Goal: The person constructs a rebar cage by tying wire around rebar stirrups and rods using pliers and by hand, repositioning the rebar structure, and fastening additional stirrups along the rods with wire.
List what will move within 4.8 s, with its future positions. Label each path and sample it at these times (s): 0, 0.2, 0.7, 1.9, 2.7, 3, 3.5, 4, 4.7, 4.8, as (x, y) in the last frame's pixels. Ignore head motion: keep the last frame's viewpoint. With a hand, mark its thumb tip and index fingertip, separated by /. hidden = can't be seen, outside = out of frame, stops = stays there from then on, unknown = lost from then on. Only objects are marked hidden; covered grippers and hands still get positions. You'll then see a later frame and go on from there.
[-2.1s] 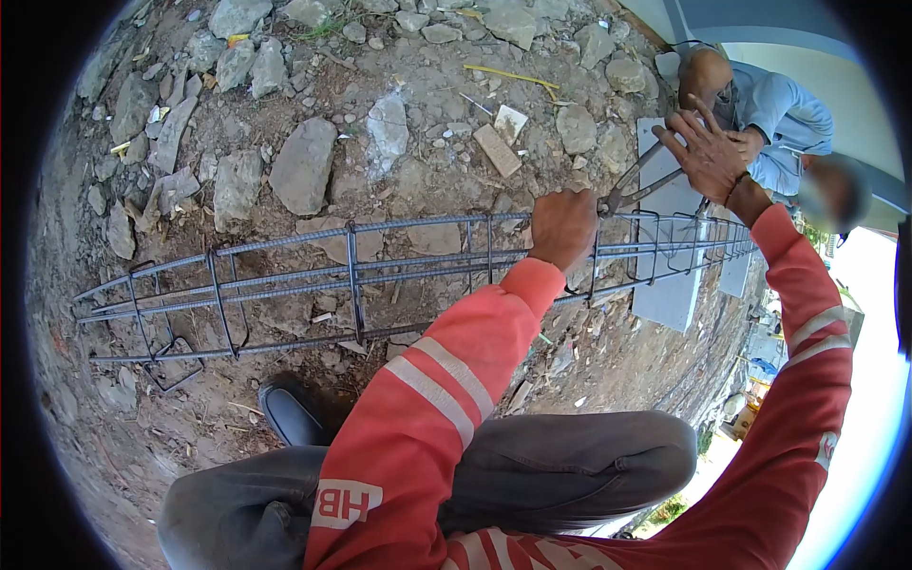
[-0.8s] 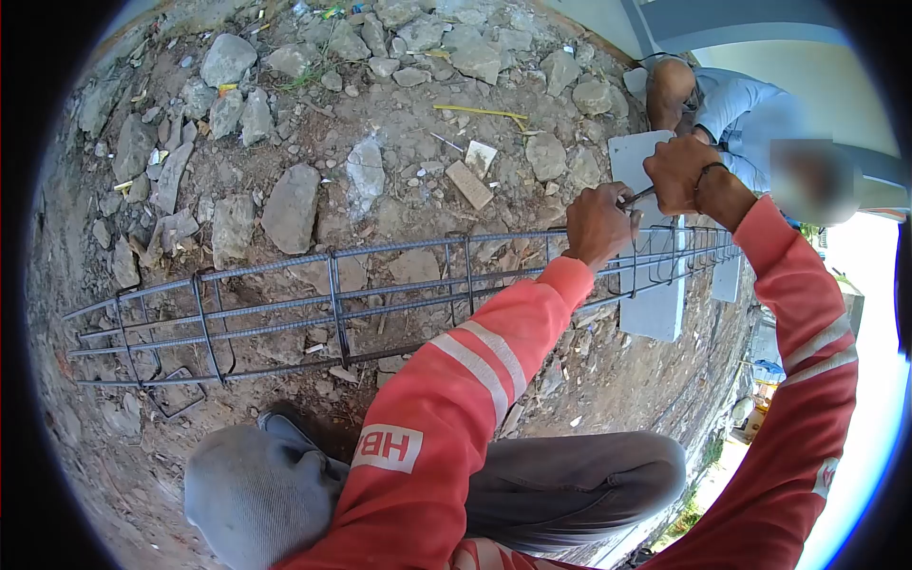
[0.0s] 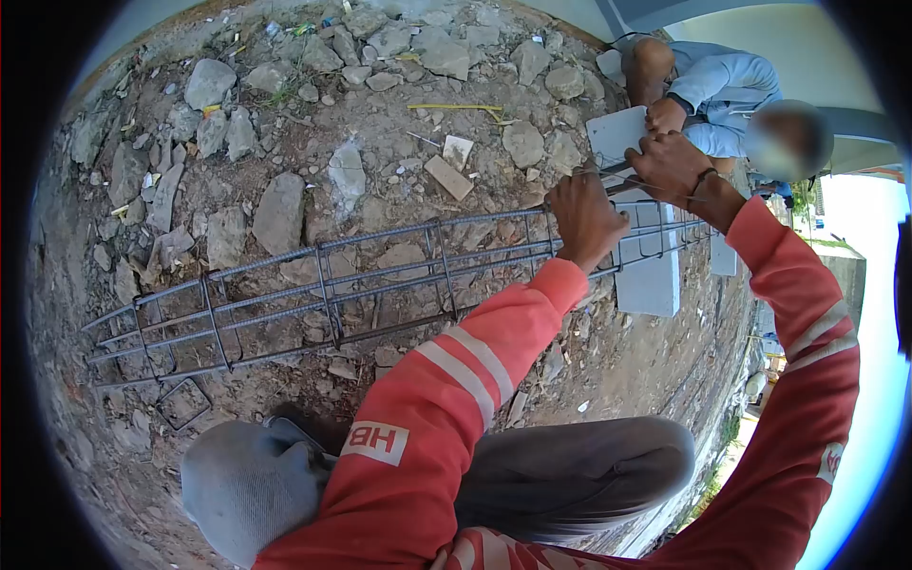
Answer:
long steel pliers: (621, 177) (618, 176) (611, 170) (619, 183) (630, 202) (632, 212) (614, 226) (603, 278) (590, 335) (574, 347)
thin piece of tie wire: hidden hidden hidden hidden hidden (578, 195) (512, 131) (549, 194) (553, 213) (559, 206)
left hand: (610, 195)/(592, 169) (602, 193)/(597, 179) (603, 210)/(582, 158) (609, 226)/(611, 220) (618, 209)/(615, 194) (616, 239)/(629, 196) (528, 117)/(521, 114) (551, 194)/(548, 176) (557, 215)/(560, 197) (565, 217)/(556, 204)
right hand: (639, 180)/(640, 162) (644, 177)/(638, 156) (652, 178)/(618, 148) (650, 192)/(642, 167) (651, 199)/(652, 191) (662, 246)/(668, 230) (638, 249)/(652, 235) (623, 296)/(610, 308) (571, 373)/(580, 366) (545, 385)/(556, 387)

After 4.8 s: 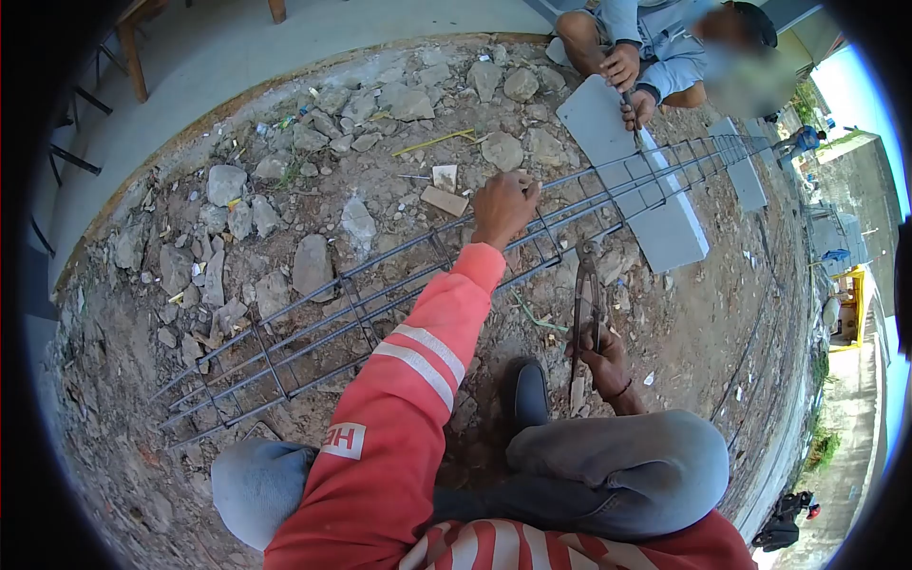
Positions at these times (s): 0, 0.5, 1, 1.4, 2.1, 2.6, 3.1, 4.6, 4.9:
long steel pliers: (587, 302) (540, 323) (598, 300) (553, 342) (555, 362) (555, 362) hidden (560, 470) outside
rectangular steel stirrup: (257, 447) (257, 447) (257, 447) (257, 447) (257, 447) (257, 447) (257, 447) (298, 484) outside
thin piece of tie wire: (530, 185) (526, 192) (590, 309) (601, 262) (619, 279) (567, 314) hidden hidden hidden
left hand: (538, 192)/(528, 185) (535, 196)/(522, 193) (597, 306)/(581, 299) (604, 259)/(593, 282) (618, 272)/(614, 271) (568, 312)/(560, 305) (516, 317)/(502, 314) (303, 480)/(304, 483) outside/(314, 566)
right hand: (577, 350)/(586, 348) (539, 366)/(539, 365) (575, 350)/(575, 340) (561, 372)/(558, 357) (630, 285)/(617, 299) (568, 329)/(574, 328) (543, 353)/(545, 337) (594, 489)/(577, 476) outside

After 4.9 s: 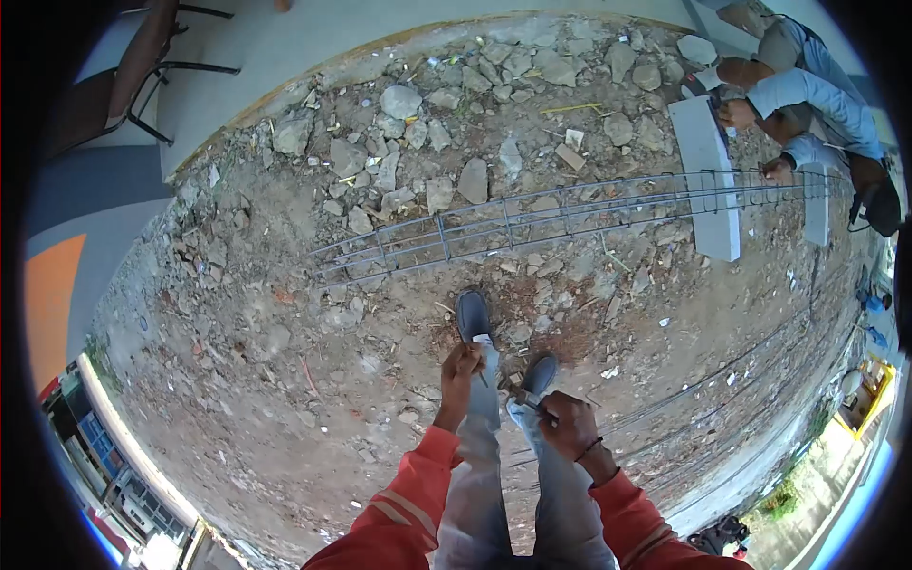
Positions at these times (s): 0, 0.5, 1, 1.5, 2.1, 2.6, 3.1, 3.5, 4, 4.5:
long steel pliers: (530, 403) (539, 523) (496, 552) outside outside (748, 530) (831, 414) (863, 354) (838, 325) (858, 277)
rectangular steel stirrup: (470, 363) hidden hidden hidden outside (757, 521) (773, 482) (815, 429) (842, 382) hidden
left hand: (474, 352)/(481, 350) (536, 542)/(559, 520) (538, 554)/(542, 554) outside outside (779, 516)/(767, 521) (849, 398)/(847, 403) (871, 352)/(868, 356) (846, 323)/(842, 327) (864, 273)/(861, 270)
right hand: (546, 418)/(545, 408) (539, 563)/(542, 549) outside outside outside/(706, 562) (754, 541)/(756, 530) (787, 476)/(778, 479) (765, 450)/(753, 458) (849, 377)/(842, 382) (848, 353)/(841, 362)

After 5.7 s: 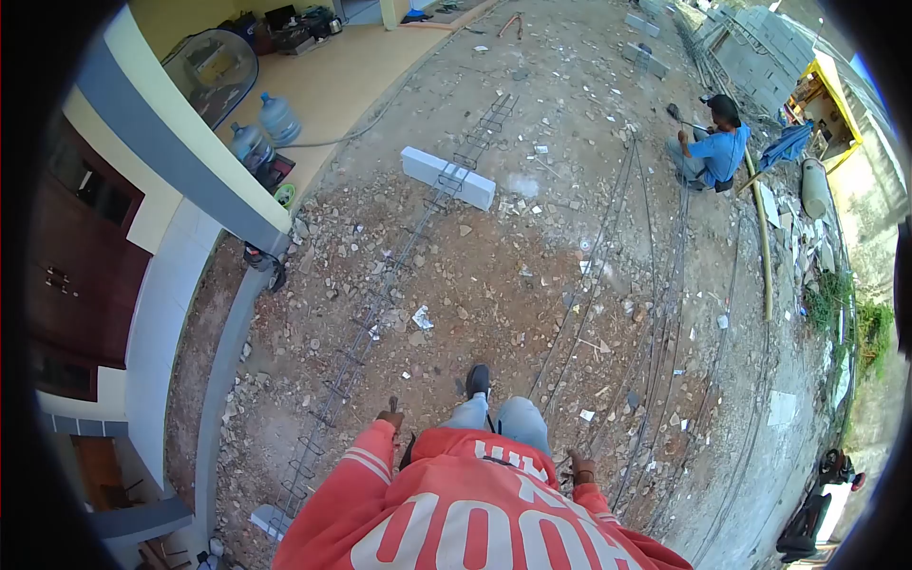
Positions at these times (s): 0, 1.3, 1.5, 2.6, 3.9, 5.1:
long steel pliers: (395, 420) (451, 197) (476, 176) (501, 180) stops
long rebar cage: (363, 335) (363, 335) (363, 335) (363, 335) (444, 184) (439, 207)
rectangular steel stirrup: (569, 467) (580, 149) (564, 146) (526, 159) hidden hidden
left hand: (401, 415)/(398, 425) (466, 154)/(467, 161) (474, 126)/(477, 132) (490, 157)/(489, 160) (466, 174)/(464, 177) (447, 184)/(445, 188)
right hand: (568, 449)/(578, 460) (563, 95)/(578, 101) (543, 98)/(554, 101) (501, 137)/(498, 136) (481, 139)/(467, 136) (467, 154)/(456, 152)

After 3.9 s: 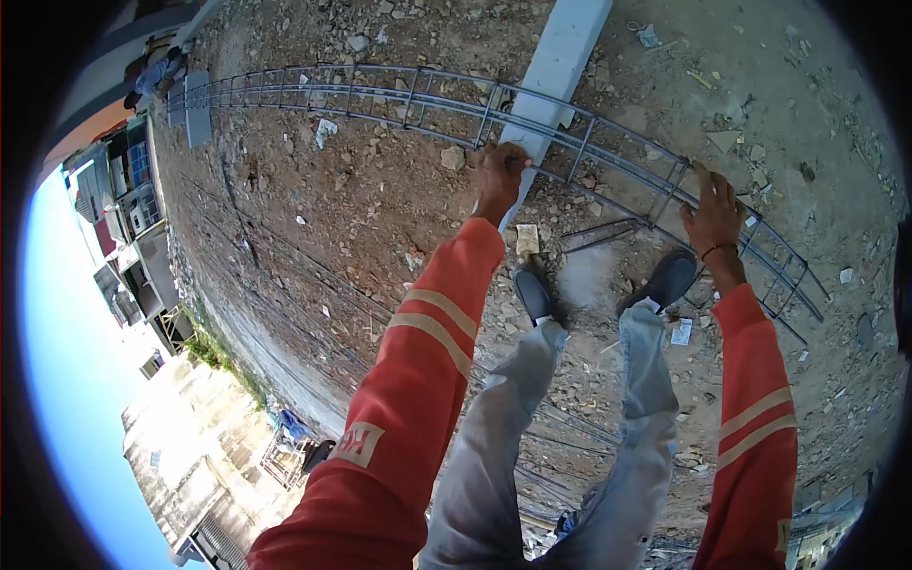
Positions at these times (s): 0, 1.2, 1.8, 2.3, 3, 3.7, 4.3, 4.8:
long rebar cage: (456, 111) (377, 125) (383, 117) (388, 116) (394, 116) (424, 115) (410, 116) (409, 118)
left hand: (532, 161)/(523, 156) (478, 114)/(471, 110) (484, 91)/(470, 100) (482, 89)/(470, 99) (482, 86)/(472, 94) (479, 85)/(474, 81) stops
right hand: (690, 207)/(698, 165) (616, 161)/(612, 126) (647, 182)/(647, 154) (636, 175)/(634, 154) (638, 173)/(638, 155) stops

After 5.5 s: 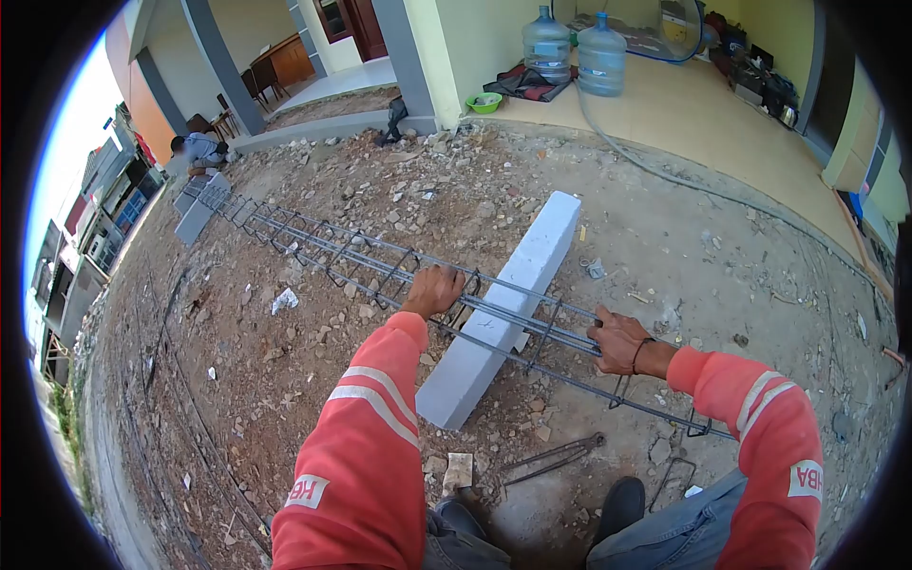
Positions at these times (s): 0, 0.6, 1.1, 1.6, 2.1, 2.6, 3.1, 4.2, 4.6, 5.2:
long rebar cage: (392, 276) (376, 276) (371, 274) stops

